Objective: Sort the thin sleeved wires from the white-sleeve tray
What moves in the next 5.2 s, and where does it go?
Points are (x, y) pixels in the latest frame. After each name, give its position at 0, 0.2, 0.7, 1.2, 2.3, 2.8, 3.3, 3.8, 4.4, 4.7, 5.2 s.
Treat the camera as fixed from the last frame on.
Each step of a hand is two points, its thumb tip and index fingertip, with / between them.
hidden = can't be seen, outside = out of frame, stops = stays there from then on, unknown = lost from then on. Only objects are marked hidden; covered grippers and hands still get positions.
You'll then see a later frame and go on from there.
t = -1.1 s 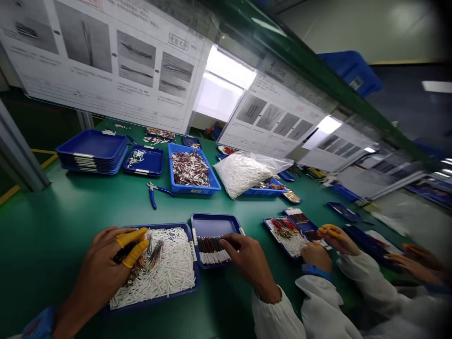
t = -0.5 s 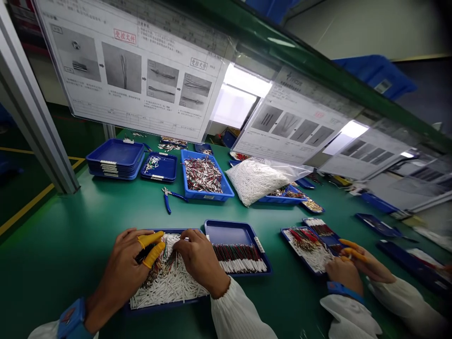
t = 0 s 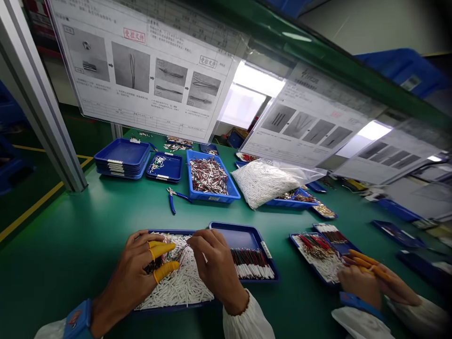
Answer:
thin wire with white sleeve: (185, 247) (182, 245) (181, 242) (181, 243) (186, 243) (199, 247) (194, 243) (181, 244) (174, 243) (174, 243) (171, 245)
left hand: (173, 261)/(175, 245) (167, 253)/(172, 248) (168, 252)/(169, 241) (168, 253)/(171, 252) (173, 259)/(175, 260) (167, 252)/(169, 249) (168, 253)/(169, 248) (169, 251)/(174, 245) (172, 256)/(173, 246) (171, 257)/(172, 248) (171, 252)/(169, 246)
right hand: (195, 243)/(187, 245) (192, 241)/(186, 237) (189, 234)/(185, 236) (189, 236)/(186, 241) (192, 233)/(190, 242) (203, 249)/(195, 249) (198, 243)/(195, 245) (187, 246)/(183, 248) (175, 250)/(171, 245) (176, 249)/(169, 251) (171, 254)/(166, 250)

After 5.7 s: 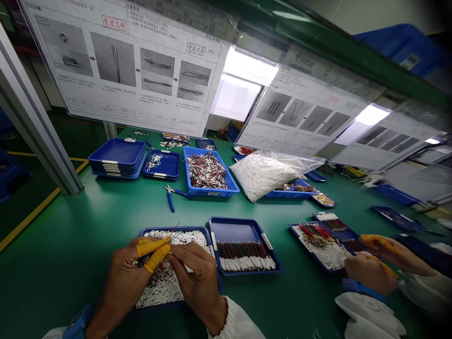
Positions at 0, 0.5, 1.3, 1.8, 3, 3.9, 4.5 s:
thin wire with white sleeve: (170, 244) (197, 229) (197, 230) (183, 238) (192, 232) (192, 233) (189, 238)
left hand: (165, 251)/(168, 243) (170, 250)/(171, 246) (171, 254)/(172, 246) (170, 252)/(171, 246) (173, 258)/(175, 252) (176, 258)/(177, 257) (176, 257)/(176, 260)
right hand: (168, 254)/(160, 249) (200, 229)/(198, 226) (199, 229)/(197, 230) (186, 238)/(181, 241) (196, 230)/(189, 227) stops

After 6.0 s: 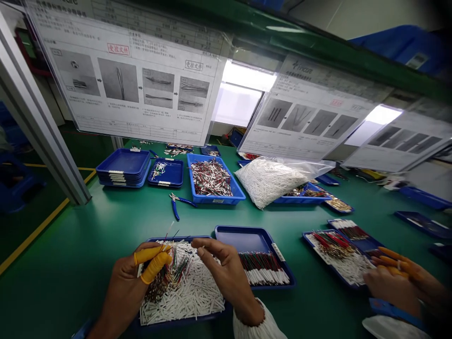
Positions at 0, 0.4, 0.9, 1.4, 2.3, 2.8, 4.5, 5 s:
bundle of thin coloured wires: (155, 277) (155, 276) (157, 277) (156, 283) (155, 281) (154, 277) (160, 269) (157, 268)
thin wire with white sleeve: (194, 247) (180, 256) (183, 261) (181, 266) (178, 260) (175, 258) hidden hidden
left hand: (169, 263)/(167, 253) (174, 269)/(176, 263) (177, 270)/(179, 263) (174, 272)/(181, 268) (175, 270)/(178, 267) (171, 269)/(174, 265) (166, 268)/(166, 251) (168, 257)/(169, 243)
right hand: (197, 246)/(192, 240) (180, 261)/(181, 247) (185, 252)/(185, 257) (183, 257)/(179, 259) (180, 257)/(181, 263) (175, 265)/(176, 258) (284, 258)/(281, 261) (194, 260)/(187, 259)

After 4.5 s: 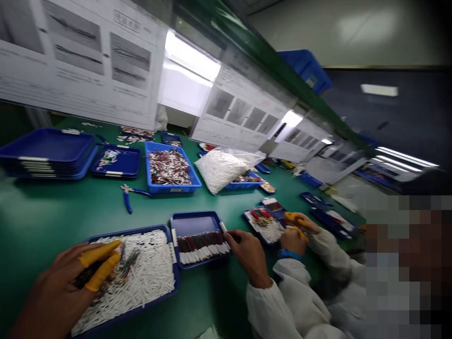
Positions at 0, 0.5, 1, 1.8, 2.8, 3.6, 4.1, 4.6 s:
bundle of thin coloured wires: (100, 269) (94, 268) (95, 282) (95, 277) (87, 280) (90, 283) (91, 278) (90, 277)
thin wire with white sleeve: hidden (133, 257) (134, 250) (132, 246) (127, 245) (152, 232) (151, 239) (152, 226)
left hand: (108, 266)/(110, 248) (108, 254)/(113, 239) (122, 271)/(127, 262) (119, 266)/(125, 258) (114, 265)/(117, 270) (116, 267)/(118, 271) (112, 264)/(115, 262) (110, 263)/(115, 259)
right hand: (227, 233)/(225, 237) (146, 251)/(137, 251) (156, 239)/(142, 241) (150, 239)/(136, 240) (136, 236)/(134, 245) (157, 222)/(157, 233) (155, 239)/(150, 246) (152, 225)/(152, 231)

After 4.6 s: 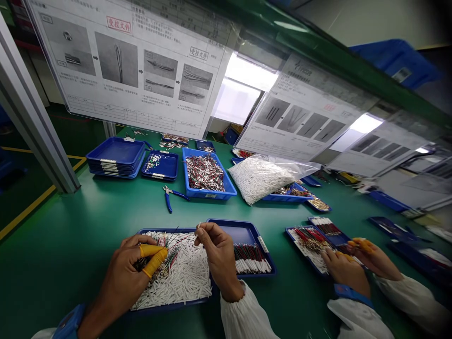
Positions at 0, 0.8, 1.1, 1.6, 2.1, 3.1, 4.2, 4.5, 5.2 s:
thin wire with white sleeve: (198, 228) (193, 232) (190, 233) (192, 230) (190, 231) (191, 233) (184, 237) (179, 244) (173, 250)
left hand: (163, 255)/(165, 252) (165, 255)/(166, 252) (164, 257)/(165, 253) (168, 258)/(169, 256) (170, 257)/(168, 257) (171, 261)/(169, 259) (168, 257)/(168, 255) (167, 255)/(168, 254) (171, 262)/(171, 253)
right hand: (198, 228)/(196, 232) (197, 229)/(196, 229) (193, 232)/(191, 234) (197, 227)/(196, 227) (194, 229)/(192, 231) (193, 230)/(189, 234) (191, 235)/(190, 225) (183, 238)/(179, 236) (174, 243)/(176, 255)

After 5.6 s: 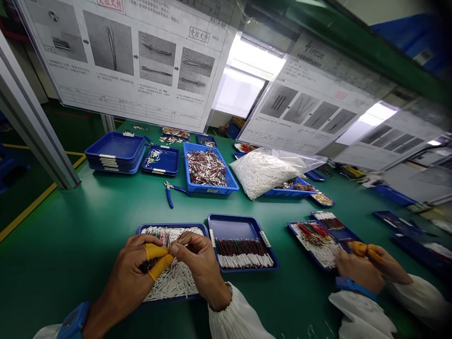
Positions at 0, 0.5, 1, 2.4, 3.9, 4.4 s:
bundle of thin coloured wires: (150, 264) (149, 263) (147, 262) (153, 256) stops
thin wire with white sleeve: (170, 248) (169, 245) (174, 244) (226, 244) hidden hidden
left hand: (168, 256)/(173, 254) (167, 257)/(173, 253) (167, 252)/(170, 247) (163, 253)/(161, 233) (159, 245)/(165, 236) (160, 247)/(165, 236)
right hand: (170, 248)/(176, 251) (168, 250)/(174, 250) (173, 242)/(177, 250) (227, 235)/(224, 241) (191, 241)/(182, 244) (187, 247)/(182, 252)

